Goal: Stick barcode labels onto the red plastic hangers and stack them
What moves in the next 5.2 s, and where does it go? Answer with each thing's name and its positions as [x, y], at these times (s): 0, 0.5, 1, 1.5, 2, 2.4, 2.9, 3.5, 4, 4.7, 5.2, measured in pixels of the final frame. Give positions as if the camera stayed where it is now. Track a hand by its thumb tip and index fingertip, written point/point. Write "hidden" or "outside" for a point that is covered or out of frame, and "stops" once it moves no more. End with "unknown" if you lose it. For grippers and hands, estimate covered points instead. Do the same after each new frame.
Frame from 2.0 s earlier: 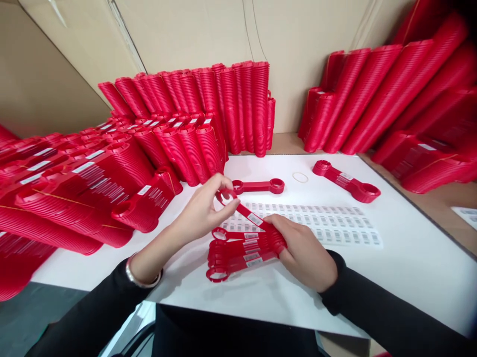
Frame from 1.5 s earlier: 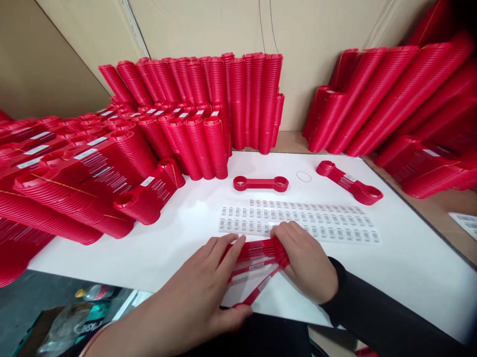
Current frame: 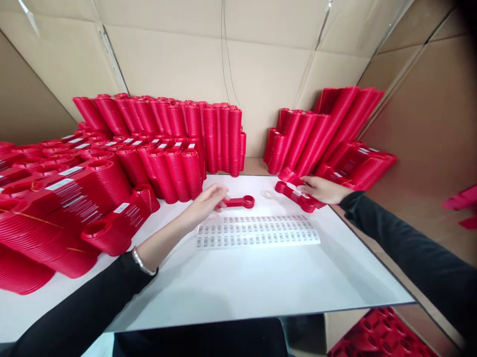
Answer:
bundle of red plastic hangers: [302, 184] [242, 225] [233, 224] [234, 220] [240, 225] [308, 186] [296, 191] stops
left hand: [228, 192]/[228, 195] [237, 226]/[239, 212] [224, 223]/[227, 228] [220, 223]/[224, 211] [220, 219]/[228, 206] [219, 213]/[223, 197] [218, 216]/[223, 209] [222, 206]/[224, 192] [227, 207]/[233, 203] [225, 212]/[228, 187] [227, 210]/[231, 203]
right hand: [291, 192]/[299, 195] [239, 237]/[234, 232] [242, 226]/[242, 229] [243, 229]/[248, 227] [243, 233]/[249, 234] [295, 185]/[303, 187] [293, 192]/[299, 194] [278, 178]/[273, 174] [258, 203]/[253, 197] [257, 203]/[254, 201] [251, 213]/[249, 205]

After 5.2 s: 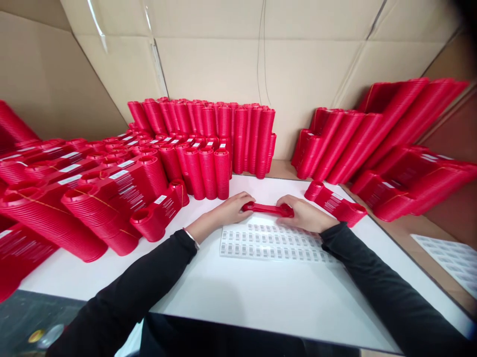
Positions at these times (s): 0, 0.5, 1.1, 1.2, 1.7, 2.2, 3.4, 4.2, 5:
bundle of red plastic hangers: [268, 209] [268, 211] [274, 192] [274, 193] [270, 206] [261, 219] [255, 221] [254, 231] [261, 231]
white barcode label: hidden hidden hidden hidden hidden hidden [261, 227] [254, 236] [261, 246]
left hand: [254, 212]/[258, 205] [253, 215]/[258, 207] [273, 175]/[269, 179] [275, 175]/[267, 181] [270, 177]/[266, 167] [249, 229]/[249, 231] [262, 225]/[257, 228] [252, 210]/[249, 200] [254, 229]/[251, 235]
right hand: [280, 218]/[277, 209] [282, 219]/[277, 213] [285, 209]/[286, 206] [281, 210]/[282, 205] [278, 236]/[270, 231] [273, 243]/[269, 244] [270, 242]/[268, 245] [267, 252]/[267, 257] [283, 244]/[276, 244]

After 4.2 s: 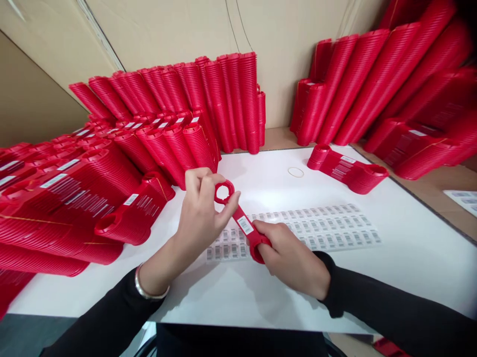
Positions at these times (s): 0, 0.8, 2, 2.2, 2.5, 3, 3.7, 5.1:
bundle of red plastic hangers: [242, 220] [256, 216] [253, 213] [253, 213] [253, 212] [252, 211] [247, 214] [252, 217]
white barcode label: [244, 225] [256, 233] [248, 231] [248, 231] [249, 230] [249, 235] [247, 235] hidden
white barcode label: hidden hidden [257, 209] [257, 209] [259, 210] [254, 209] [249, 216] [249, 236]
left hand: [237, 196]/[229, 184] [246, 216]/[245, 222] [252, 207]/[252, 212] [252, 207]/[252, 212] [252, 210]/[253, 212] [255, 211]/[240, 206] [220, 194]/[226, 185] [256, 208]/[253, 215]
right hand: [262, 242]/[261, 248] [282, 228]/[274, 230] [272, 225]/[263, 226] [272, 225]/[264, 227] [271, 226]/[268, 231] [272, 232]/[270, 236] [272, 230]/[262, 233] [274, 230]/[269, 234]

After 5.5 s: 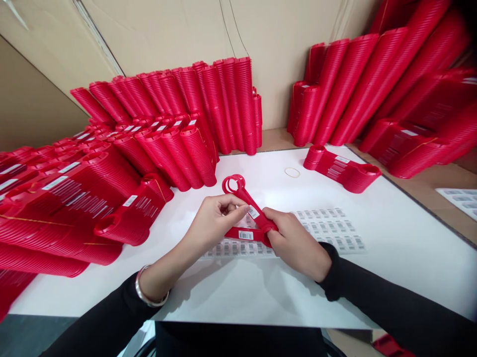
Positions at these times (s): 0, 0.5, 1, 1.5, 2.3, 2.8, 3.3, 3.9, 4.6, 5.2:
white barcode label: [253, 212] [250, 214] [251, 214] [255, 236] [250, 237] [249, 237] [246, 238] [251, 235] hidden hidden
white barcode label: hidden hidden hidden hidden [256, 214] [257, 213] [257, 215] [253, 215] [255, 240] [251, 239]
left hand: [250, 207]/[250, 214] [256, 212]/[242, 197] [223, 190]/[228, 181] [247, 213]/[250, 213] [254, 208]/[253, 215] [254, 209]/[253, 216] [261, 210]/[240, 190] [226, 195]/[230, 190] [246, 220]/[249, 226] [258, 210]/[255, 217]
right hand: [270, 229]/[264, 233] [268, 236]/[262, 238] [269, 232]/[265, 236] [281, 230]/[273, 231] [274, 230]/[269, 234] [274, 233]/[268, 234] [273, 236]/[270, 239] [277, 233]/[268, 234] [280, 234]/[273, 236] [277, 233]/[269, 235]

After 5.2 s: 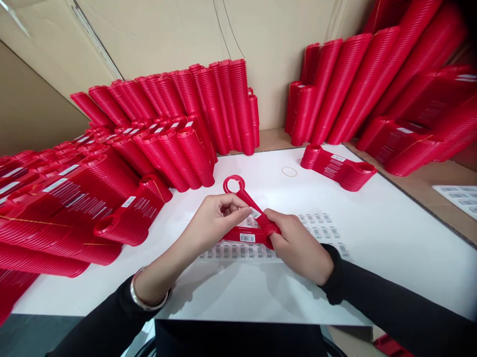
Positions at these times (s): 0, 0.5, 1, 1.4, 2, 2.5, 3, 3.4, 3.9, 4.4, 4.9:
white barcode label: [254, 213] [256, 214] [254, 214] [254, 214] [257, 217] [253, 226] [253, 241] [250, 239] [249, 240] [247, 242] [252, 241]
left hand: [253, 209]/[251, 216] [253, 210]/[252, 217] [249, 203]/[235, 178] [237, 193]/[234, 178] [229, 190]/[229, 185] [247, 211]/[245, 213] [247, 221]/[247, 228] [255, 211]/[253, 217] [255, 209]/[255, 215] [252, 203]/[238, 183] [227, 194]/[235, 184]

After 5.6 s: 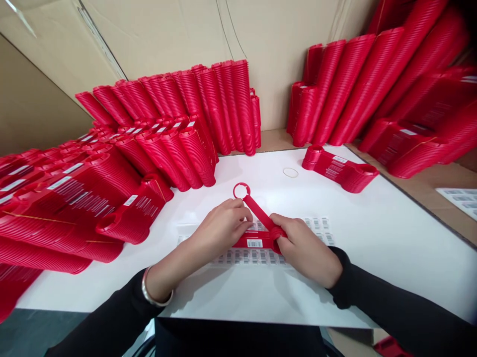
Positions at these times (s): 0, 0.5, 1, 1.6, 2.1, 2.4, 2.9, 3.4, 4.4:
bundle of red plastic hangers: [256, 228] [252, 227] [252, 227] [247, 234] [253, 256] [252, 256] [254, 255] [335, 155] [345, 145]
sheet of barcode labels: [256, 240] [245, 240] stops
left hand: [249, 221]/[250, 228] [258, 211]/[254, 219] [258, 210]/[255, 216] [246, 197]/[239, 179] [241, 274]/[244, 246] [232, 258]/[232, 253] [261, 280]/[254, 257] [279, 168]/[275, 172] [298, 152]/[301, 156]
right hand: [281, 236]/[273, 238] [278, 238]/[269, 237] [279, 240]/[271, 240] [279, 245]/[269, 244] [280, 255]/[270, 254] [273, 283]/[261, 255] [268, 264]/[271, 261] [337, 155]/[343, 161] [322, 147]/[320, 139]

